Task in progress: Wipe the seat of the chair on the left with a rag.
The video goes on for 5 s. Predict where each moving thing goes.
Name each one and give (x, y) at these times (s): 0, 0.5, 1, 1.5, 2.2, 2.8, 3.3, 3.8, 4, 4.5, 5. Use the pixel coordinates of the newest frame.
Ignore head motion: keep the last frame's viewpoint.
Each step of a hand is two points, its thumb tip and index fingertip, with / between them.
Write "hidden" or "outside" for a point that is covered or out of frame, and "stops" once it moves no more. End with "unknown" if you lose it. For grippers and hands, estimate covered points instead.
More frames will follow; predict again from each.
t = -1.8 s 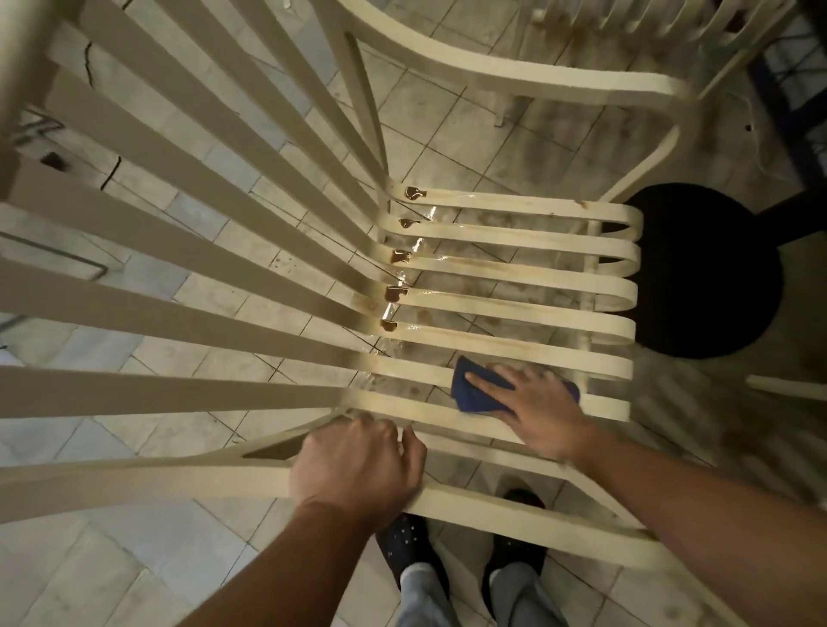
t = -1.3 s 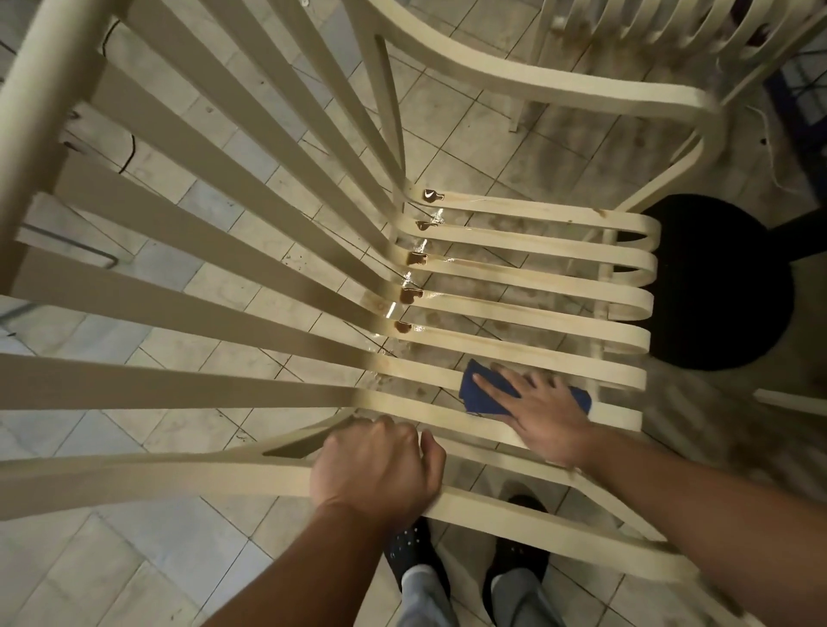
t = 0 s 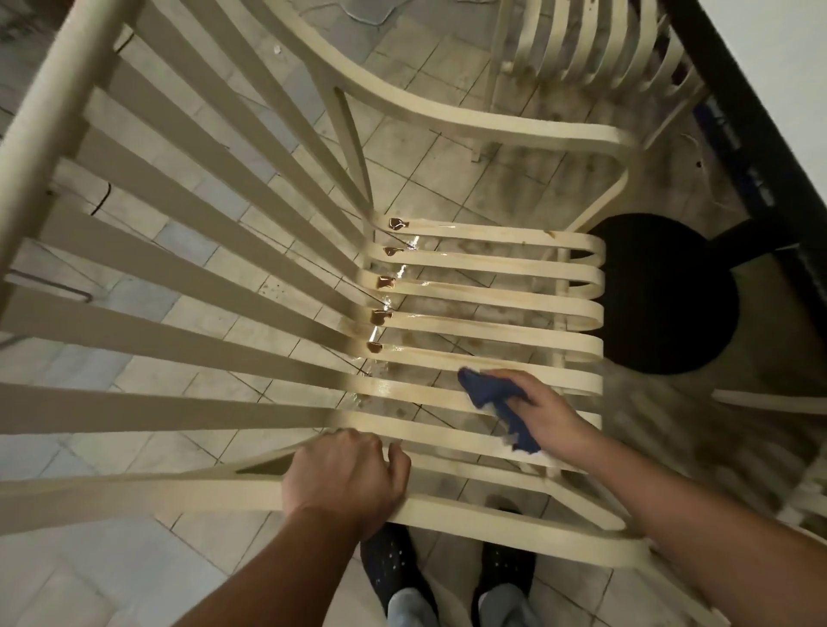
blue rag: (501, 403) (514, 399) (560, 388) (619, 385) (566, 391) (510, 386) (416, 374) (422, 379) (448, 384) (386, 374) (469, 390)
left hand: (404, 437)/(373, 466) (401, 437)/(368, 459) (411, 440)/(360, 472) (421, 439)/(370, 475) stops
right hand: (504, 396)/(487, 373) (511, 404)/(504, 392) (564, 389)/(560, 374) (610, 401)/(611, 401) (571, 417)/(569, 366) (497, 414)/(480, 370) (403, 404)/(384, 371) (427, 407)/(401, 382) (449, 412)/(421, 380) (387, 394)/(362, 370) (483, 410)/(445, 387)

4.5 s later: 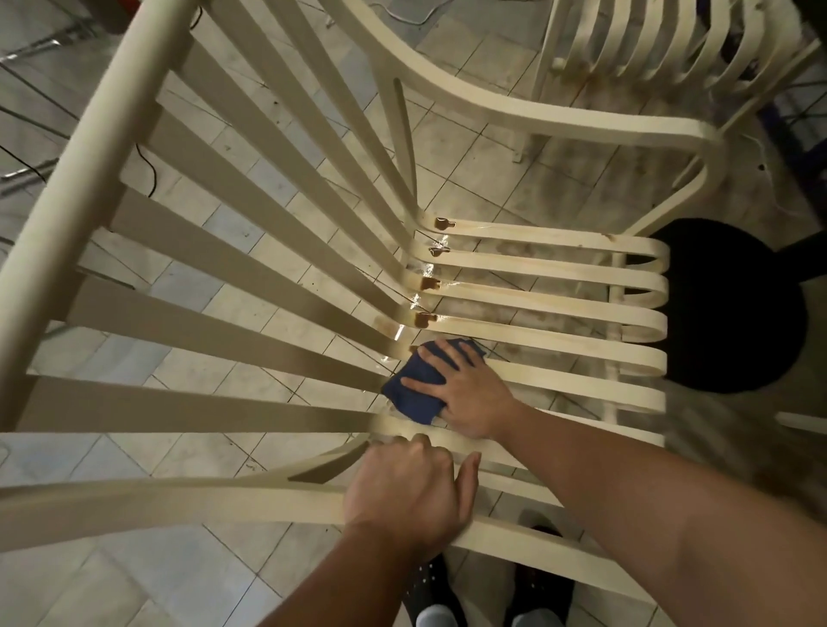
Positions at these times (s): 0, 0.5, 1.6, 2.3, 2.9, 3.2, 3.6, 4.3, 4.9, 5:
blue rag: (430, 379) (519, 400) (486, 391) (434, 379) (504, 391) (424, 374) (433, 394) (567, 377) (633, 379) (634, 379)
left hand: (484, 455)/(434, 478) (484, 455)/(436, 484) (466, 455)/(430, 492) (466, 454)/(431, 491) (468, 455)/(434, 491) (470, 460)/(433, 490) (467, 459)/(432, 494) (471, 457)/(434, 491) (469, 469)/(433, 496) (456, 475)/(423, 508)
right hand: (431, 400)/(405, 374) (533, 423)/(494, 396) (505, 412)/(468, 381) (453, 401)/(427, 375) (511, 417)/(482, 386) (432, 386)/(410, 358) (431, 427)/(409, 405) (567, 362)/(569, 358) (625, 378)/(665, 365) (623, 381)/(686, 353)

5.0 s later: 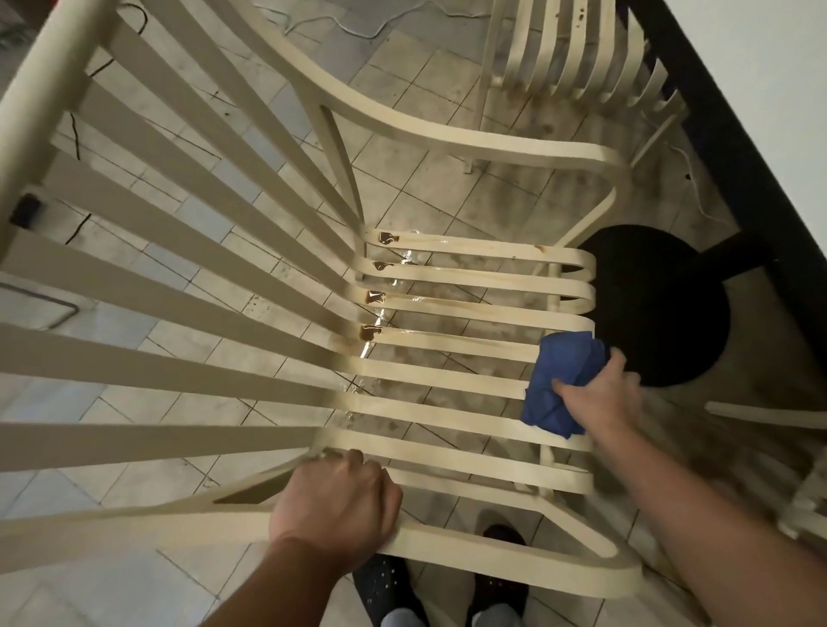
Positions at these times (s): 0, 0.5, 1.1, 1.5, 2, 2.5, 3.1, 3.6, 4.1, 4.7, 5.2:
blue rag: (563, 381) (558, 382) (543, 374) (455, 361) (392, 351) (479, 370) (421, 359) (445, 364) (501, 370) (386, 355) (471, 366)
left hand: (385, 486)/(352, 520) (387, 491)/(354, 523) (397, 471)/(371, 484) (396, 467)/(371, 488) (393, 469)/(365, 499) (405, 466)/(364, 497) (399, 465)/(368, 484) (394, 464)/(366, 491) stops
right hand: (553, 384)/(607, 355) (562, 381)/(558, 366) (517, 376)/(533, 344) (424, 369)/(443, 336) (356, 363)/(377, 322) (456, 379)/(487, 341) (385, 375)/(414, 330) (416, 382)/(446, 331) (463, 389)/(494, 347) (363, 380)/(391, 326) (436, 387)/(468, 342)

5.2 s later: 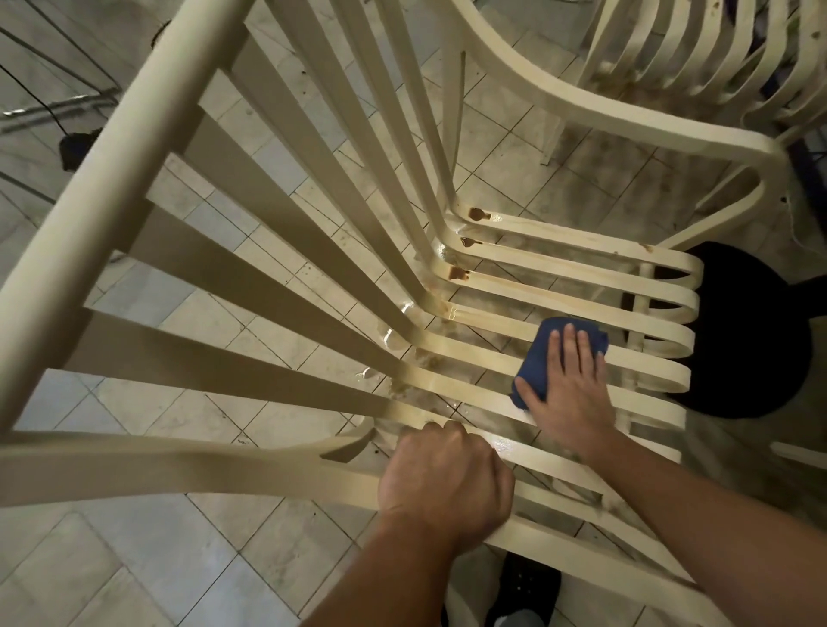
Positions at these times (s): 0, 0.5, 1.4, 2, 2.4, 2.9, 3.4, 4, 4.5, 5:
blue rag: (558, 361) (445, 323) (595, 372) (464, 332) (612, 375) (621, 376) (477, 336) (536, 350) (633, 372) (661, 379)
right hand: (518, 378)/(556, 336) (412, 347)/(441, 300) (553, 389)/(586, 348) (449, 367)/(456, 320) (587, 402)/(609, 352) (572, 381)/(602, 349) (446, 356)/(459, 317) (499, 372)/(533, 330) (602, 410)/(637, 351) (657, 394)/(656, 348)

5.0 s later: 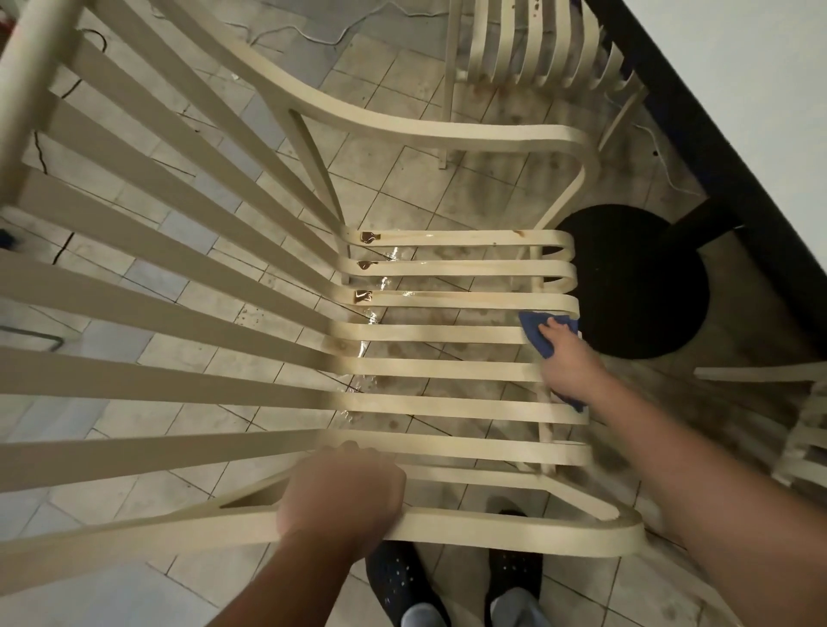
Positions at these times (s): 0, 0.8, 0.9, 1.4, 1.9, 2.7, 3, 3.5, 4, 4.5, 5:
blue rag: (550, 346) (487, 323) (490, 326) (489, 322) (490, 327) (476, 371) (491, 360) (574, 312) (550, 316) (446, 309) (476, 310)
left hand: (393, 451)/(367, 476) (391, 449)/(366, 479) (391, 449)/(366, 479) (392, 448)/(367, 477) (393, 451)/(363, 480) (444, 343)/(446, 343) (459, 338)/(472, 337) (430, 357)/(416, 340) (422, 376)/(405, 337) (419, 374)/(391, 333) (411, 378)/(371, 338)
right hand: (549, 362)/(542, 320) (496, 330)/(496, 300) (493, 332)/(502, 297) (498, 327)/(482, 292) (499, 299)/(500, 248) (487, 350)/(505, 284) (498, 339)/(511, 318) (566, 312)/(578, 292) (527, 332)/(545, 291) (417, 326)/(426, 288) (465, 332)/(466, 293)

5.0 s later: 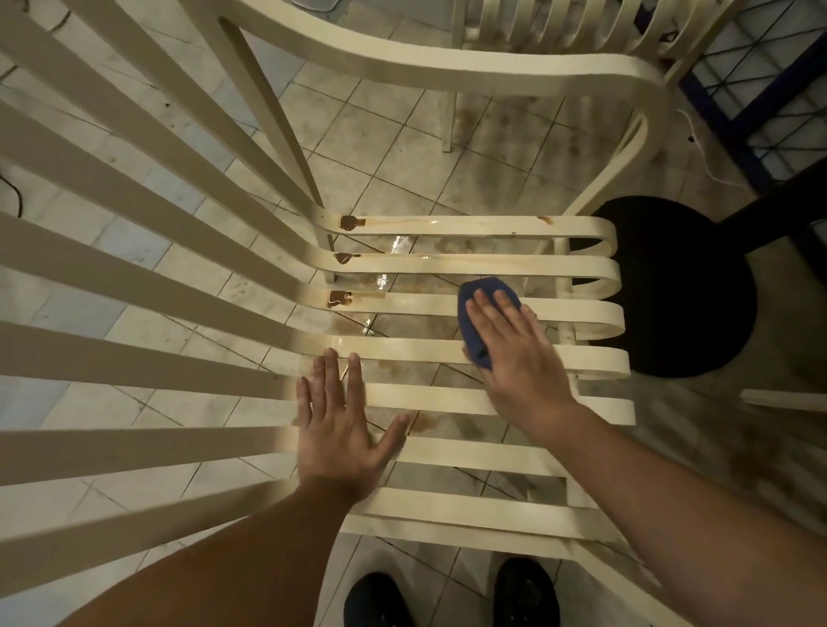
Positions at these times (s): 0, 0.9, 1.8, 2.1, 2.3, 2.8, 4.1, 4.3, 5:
blue rag: (490, 319) (392, 320) (485, 325) (513, 323) (450, 319) (545, 325) (424, 316) (342, 313) (338, 312)
left hand: (400, 411)/(349, 353) (398, 412)/(340, 357) (398, 410)/(340, 356) (399, 412)/(341, 356) (401, 414)/(343, 357) (397, 410)/(343, 353) (399, 411)/(344, 356) (397, 412)/(358, 368) (395, 420)/(356, 371)
right hand: (474, 348)/(477, 297) (401, 351)/(390, 294) (509, 375)/(474, 307) (503, 368)/(500, 304) (426, 353)/(434, 300) (540, 376)/(535, 302) (392, 343)/(406, 296) (314, 333)/(328, 281) (319, 340)/(328, 288)

